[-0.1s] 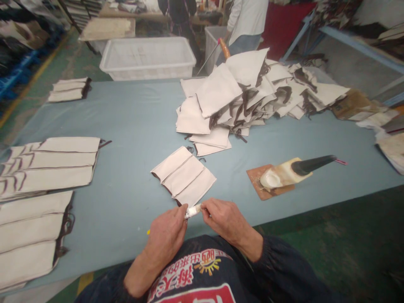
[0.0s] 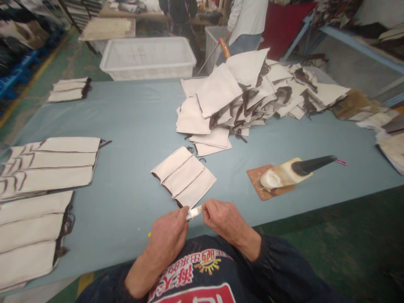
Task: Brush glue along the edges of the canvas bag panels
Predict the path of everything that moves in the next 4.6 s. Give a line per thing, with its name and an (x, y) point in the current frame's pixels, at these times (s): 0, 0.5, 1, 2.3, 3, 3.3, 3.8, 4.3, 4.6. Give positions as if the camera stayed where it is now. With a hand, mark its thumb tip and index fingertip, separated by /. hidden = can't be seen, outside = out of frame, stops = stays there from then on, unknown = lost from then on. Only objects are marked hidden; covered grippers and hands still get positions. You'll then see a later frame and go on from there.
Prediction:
yellow-handled glue brush: (189, 215) (188, 216) (189, 215) (179, 218) (177, 221) (179, 222) (183, 223) (176, 227) (178, 227)
left hand: (185, 221)/(190, 214) (183, 219)/(190, 216) (184, 218)/(188, 216) (188, 216)/(183, 225) (189, 219)/(181, 229) (189, 221)/(183, 231) (184, 225)/(180, 234) (188, 222)/(178, 237) (190, 225)/(182, 236)
right hand: (210, 206)/(208, 211) (209, 204)/(208, 207) (206, 209)/(203, 209) (210, 201)/(218, 216) (193, 211)/(189, 215) (193, 212)/(190, 217) (203, 206)/(200, 211) (220, 200)/(225, 212) (196, 216)/(196, 223)

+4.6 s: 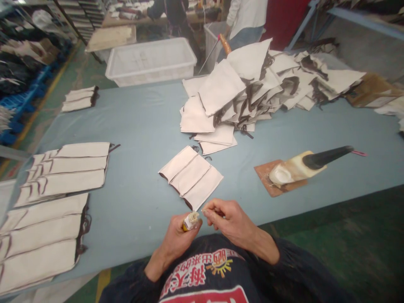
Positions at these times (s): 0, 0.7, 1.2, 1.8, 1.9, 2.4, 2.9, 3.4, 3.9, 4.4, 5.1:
yellow-handled glue brush: (187, 225) (190, 226) (184, 215) (189, 215) (189, 215) (192, 214) (186, 212) (189, 214) (190, 213) (185, 212) (186, 213)
left hand: (199, 222)/(192, 233) (199, 226)/(196, 236) (186, 216)/(184, 224) (190, 215)/(188, 223) (190, 216)/(189, 223) (191, 216)/(190, 220) (193, 210)/(188, 222) (191, 213)/(189, 221) (191, 212)/(189, 217) (191, 210)/(187, 222) (199, 209)/(201, 220)
right hand: (205, 213)/(205, 220) (205, 216)/(203, 222) (228, 183)/(228, 188) (205, 207)/(202, 210) (205, 208)/(202, 210) (207, 203)/(204, 205) (235, 187)/(240, 199) (207, 203)/(204, 206) (208, 202)/(206, 207) (238, 178)/(238, 182) (206, 203)/(210, 215)

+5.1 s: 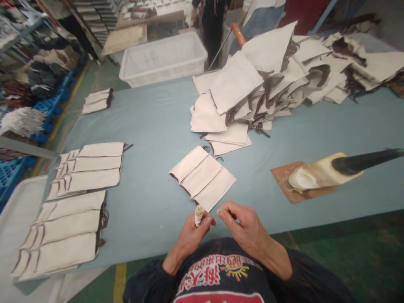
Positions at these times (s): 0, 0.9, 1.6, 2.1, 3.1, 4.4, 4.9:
yellow-handled glue brush: (198, 219) (202, 220) (203, 213) (215, 210) (219, 213) (225, 226) (227, 228)
left hand: (211, 216)/(214, 226) (214, 215)/(213, 224) (216, 210)/(222, 220) (236, 214)/(236, 206) (238, 215)/(237, 217) (235, 240)/(245, 243) (250, 246)/(246, 250)
right hand: (220, 211)/(223, 224) (220, 206)/(227, 222) (262, 217)/(256, 217) (294, 260)/(290, 260) (286, 237)/(289, 251) (245, 215)/(240, 216) (244, 213)/(239, 216)

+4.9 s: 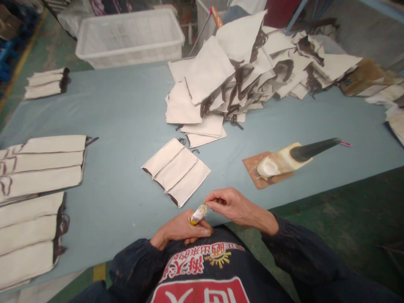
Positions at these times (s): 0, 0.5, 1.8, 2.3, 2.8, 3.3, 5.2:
yellow-handled glue brush: (194, 221) (189, 223) (187, 220) (179, 206) (182, 205) (177, 200) (233, 192)
left hand: (212, 234)/(212, 238) (203, 243)/(208, 249) (203, 225)/(200, 241) (195, 206)/(192, 217) (200, 204)/(198, 205) (191, 195)/(186, 207) (211, 210)/(233, 218)
right hand: (208, 204)/(205, 208) (201, 204)/(200, 209) (204, 205)/(201, 208) (201, 205)/(199, 207) (205, 215)/(194, 218) (199, 208)/(195, 217) (232, 193)/(227, 189)

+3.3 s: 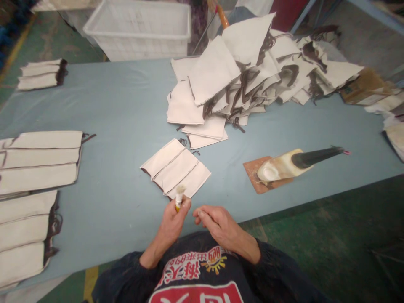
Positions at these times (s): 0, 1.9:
yellow-handled glue brush: (178, 205) (235, 198)
left hand: (193, 200)/(187, 212) (214, 218)/(236, 226)
right hand: (201, 213)/(196, 223) (234, 199)/(229, 195)

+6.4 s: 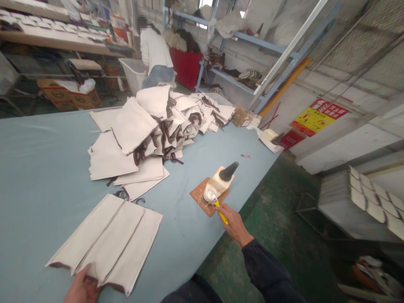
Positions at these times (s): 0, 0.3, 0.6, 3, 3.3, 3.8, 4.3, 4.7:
yellow-handled glue brush: (219, 210) (220, 214) (221, 210) (179, 256) (152, 280) outside outside outside
bunch of brown-trimmed canvas bag panels: hidden (109, 241) (107, 243) (82, 276) (89, 293) (102, 298) (107, 298) (106, 297)
right hand: (219, 214)/(212, 209) (221, 218)/(214, 214) (219, 212)/(215, 207) (185, 245)/(180, 242) (158, 269)/(153, 271) outside outside outside

